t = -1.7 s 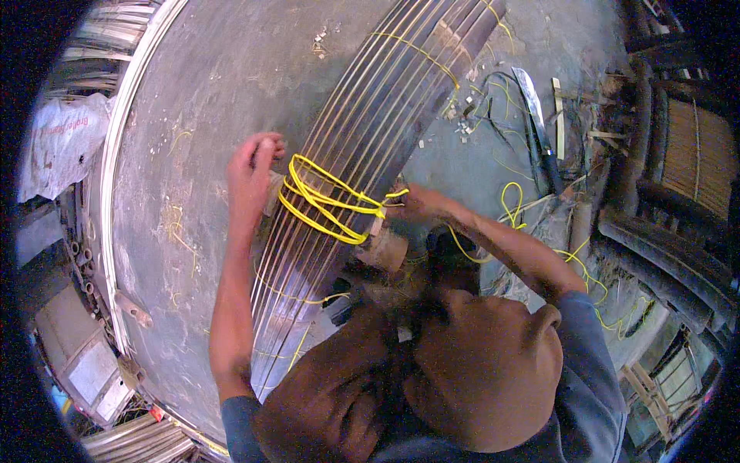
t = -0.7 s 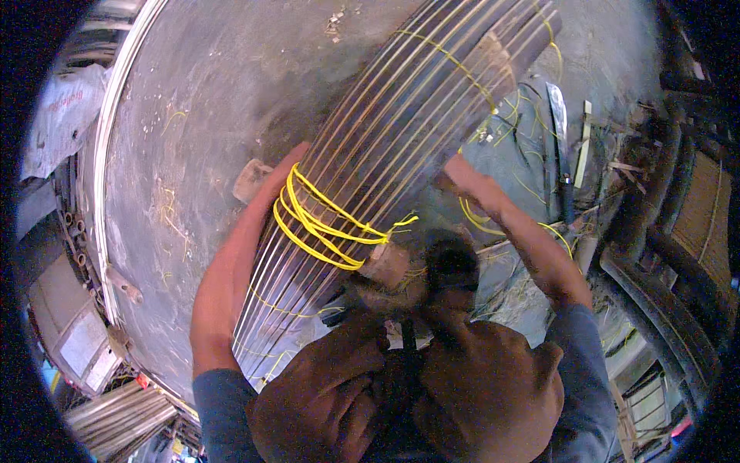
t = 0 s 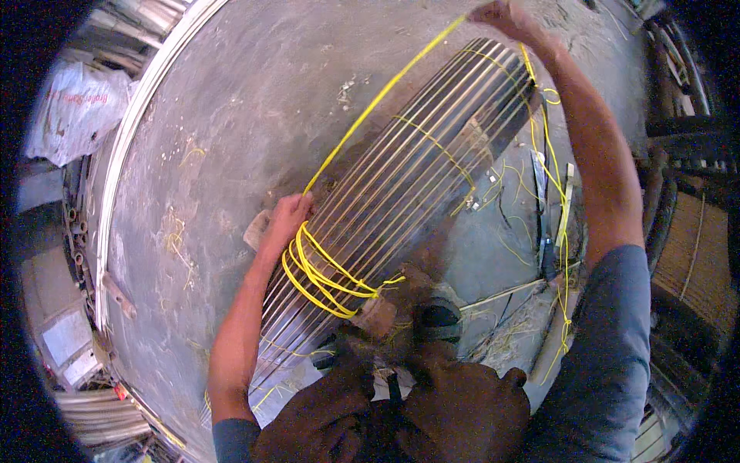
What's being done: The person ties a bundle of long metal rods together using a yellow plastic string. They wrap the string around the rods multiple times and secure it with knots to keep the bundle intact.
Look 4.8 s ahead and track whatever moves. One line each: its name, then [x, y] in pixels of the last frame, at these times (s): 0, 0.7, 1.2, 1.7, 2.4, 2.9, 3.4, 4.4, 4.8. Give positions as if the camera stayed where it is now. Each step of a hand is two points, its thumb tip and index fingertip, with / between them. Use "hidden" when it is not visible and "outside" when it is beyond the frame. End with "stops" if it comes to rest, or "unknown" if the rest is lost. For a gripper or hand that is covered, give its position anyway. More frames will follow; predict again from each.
long yellow plastic string: [399, 76] [491, 211] [445, 427] [385, 407] [326, 322] [371, 359] [365, 376] [320, 434] outside
left hand: [290, 204]/[289, 220] [244, 297]/[259, 293] [247, 276]/[266, 271] [330, 329]/[323, 327] [279, 390]/[282, 382] [248, 293]/[256, 298] [230, 295]/[233, 290] [250, 404]/[243, 394] [250, 394]/[245, 390]
right hand: [454, 16]/[451, 17] [610, 149]/[607, 135] outside/[618, 455] outside/[498, 462] [333, 344]/[334, 340] [288, 324]/[286, 314] [293, 351]/[293, 339] outside outside

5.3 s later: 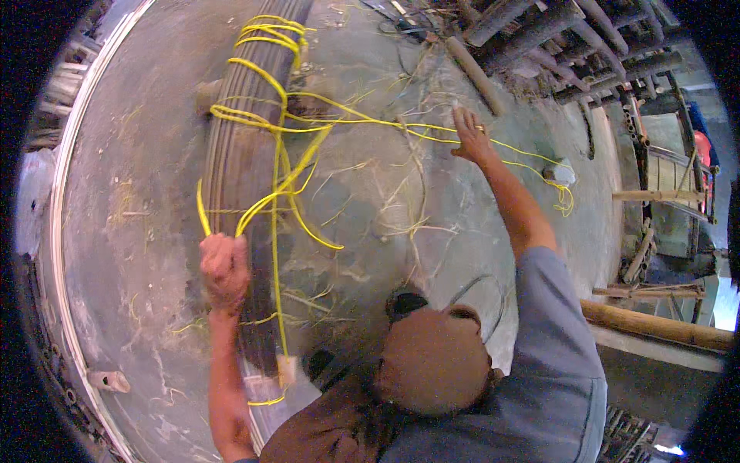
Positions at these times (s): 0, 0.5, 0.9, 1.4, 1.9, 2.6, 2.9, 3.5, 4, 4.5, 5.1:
long yellow plastic string: [295, 162] [281, 150] [292, 146] [365, 186] [313, 245] [494, 247] [475, 223] [457, 246] [414, 163] [411, 179] [399, 180]
left hand: [238, 238]/[234, 255] [228, 231]/[222, 251] [227, 233]/[221, 251] [233, 229]/[226, 248] [326, 299]/[318, 302] [383, 310]/[365, 317] [429, 293]/[413, 294] [431, 305]/[418, 310] [441, 179]/[435, 174] [384, 304]/[383, 297] [216, 225]/[225, 231]
right hand: [448, 149]/[451, 112] [470, 155]/[477, 129] [475, 170]/[479, 158] [486, 307]/[483, 299] [369, 290]/[339, 240] [658, 193]/[658, 180] [572, 209]/[565, 198] [292, 134]/[283, 116] [482, 4]/[460, 11] [309, 199]/[304, 203] [260, 246]/[254, 242]

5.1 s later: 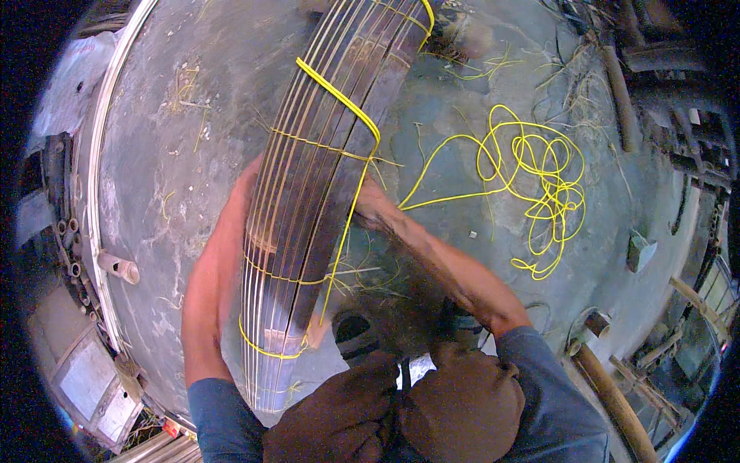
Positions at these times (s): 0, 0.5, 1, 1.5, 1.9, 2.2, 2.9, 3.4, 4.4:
long yellow plastic string: [509, 174] [512, 177] [504, 171] [507, 171] [514, 271] [559, 315] [403, 383] [460, 363] [399, 307]
left hand: [280, 145]/[290, 153] [277, 127]/[288, 135] [271, 131]/[279, 136] [172, 175]/[172, 169] [393, 363]/[377, 361] [412, 350]/[396, 351] [401, 431]/[375, 429] [325, 288]/[263, 266] [387, 357]/[399, 342]
right hand: [325, 183]/[320, 175] [323, 182]/[313, 175] [317, 185]/[309, 174] [382, 181]/[371, 175] [619, 118]/[629, 73] [657, 279]/[669, 259] [324, 353]/[292, 358] [372, 357]/[377, 354] [359, 259]/[363, 255]

